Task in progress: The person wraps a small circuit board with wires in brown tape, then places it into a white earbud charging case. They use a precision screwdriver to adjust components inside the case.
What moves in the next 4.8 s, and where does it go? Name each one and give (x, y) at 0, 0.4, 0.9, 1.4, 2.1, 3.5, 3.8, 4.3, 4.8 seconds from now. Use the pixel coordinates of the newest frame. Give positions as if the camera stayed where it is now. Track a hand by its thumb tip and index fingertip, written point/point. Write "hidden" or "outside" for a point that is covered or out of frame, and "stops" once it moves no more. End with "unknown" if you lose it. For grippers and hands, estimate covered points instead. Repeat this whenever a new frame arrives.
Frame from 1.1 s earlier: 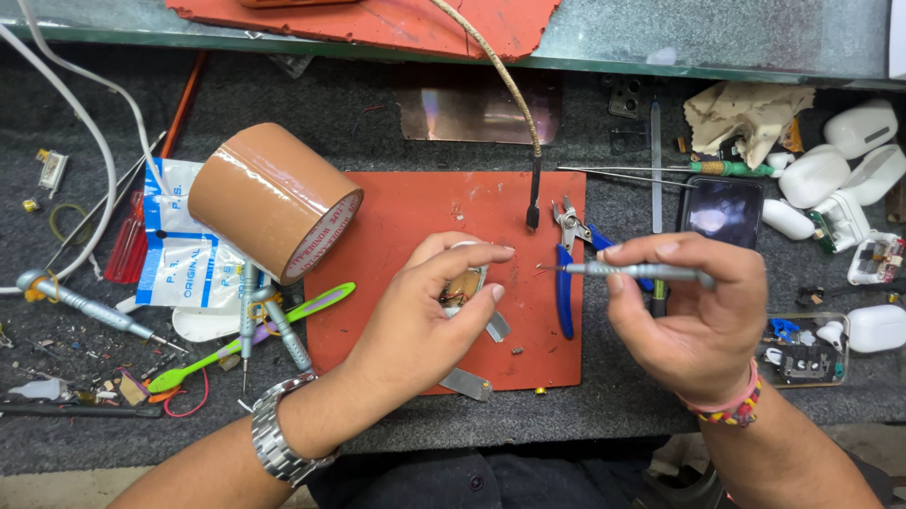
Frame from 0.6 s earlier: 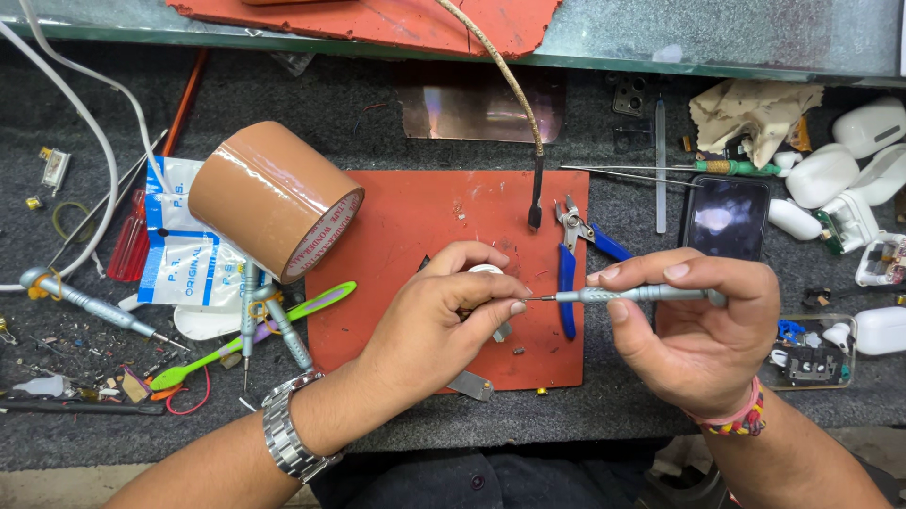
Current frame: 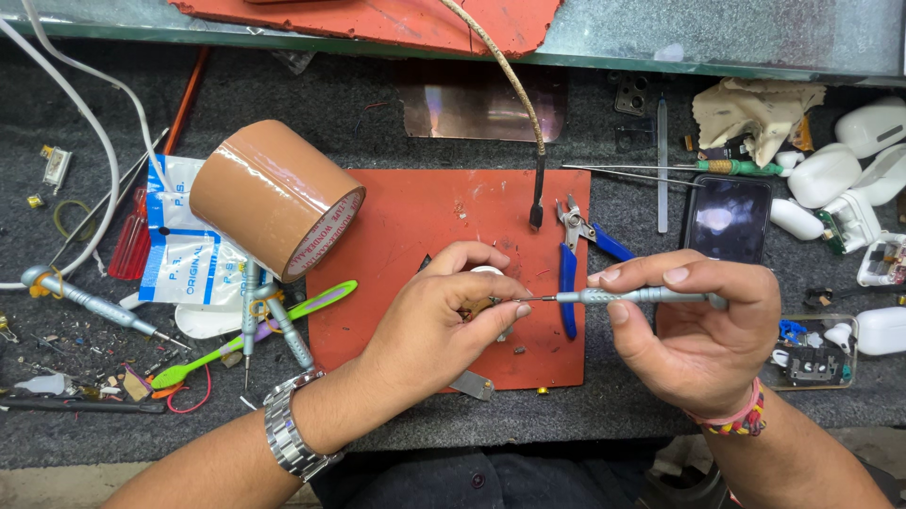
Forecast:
white earbud charging case with circuit board: (478, 290) (480, 290) (489, 288) (490, 292) (487, 298) (501, 311) (498, 311) (482, 309) (463, 275)
silver-blue precision screwdriver: (634, 296) (633, 298) (612, 302) (600, 309) (574, 323) (530, 329) (542, 328) (615, 273) (559, 292)
left hand: (519, 312)/(523, 304) (521, 313)/(525, 304) (499, 308)/(508, 243) (499, 300)/(514, 249) (491, 290)/(508, 245) (501, 303)/(510, 250) (502, 300)/(510, 254) (482, 295)/(514, 254) (465, 271)/(485, 215)
right hand: (619, 305)/(679, 270) (617, 307)/(676, 274) (613, 311)/(675, 287) (591, 322)/(643, 299) (548, 324)/(547, 299) (524, 326)/(520, 309) (526, 336)/(531, 313) (585, 273)/(571, 271) (565, 273)/(569, 229)

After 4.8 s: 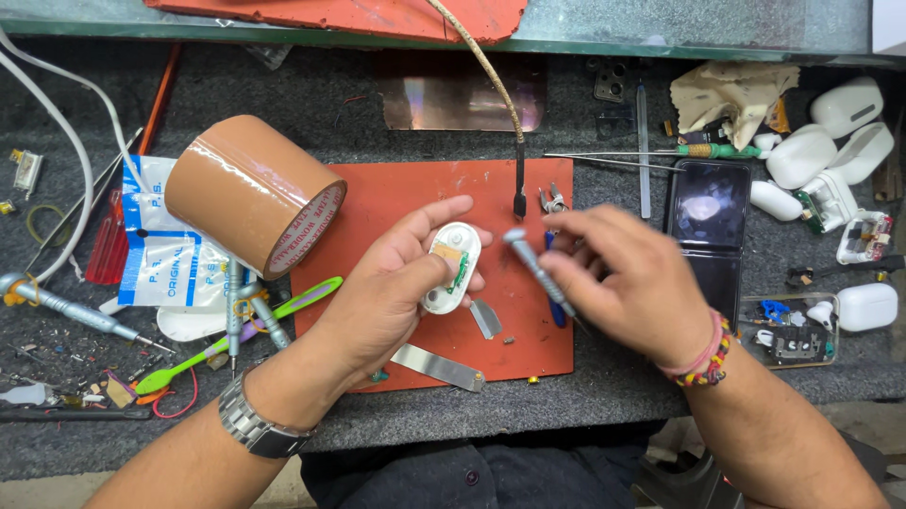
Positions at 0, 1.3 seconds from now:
white earbud charging case with circuit board: (449, 267) (474, 276)
silver-blue precision screwdriver: (545, 280) (514, 331)
long metal tweezers: (616, 158) (595, 306)
left hand: (451, 263)/(470, 206) (476, 278)/(494, 219)
right hand: (551, 261)/(553, 218) (554, 309)/(570, 302)

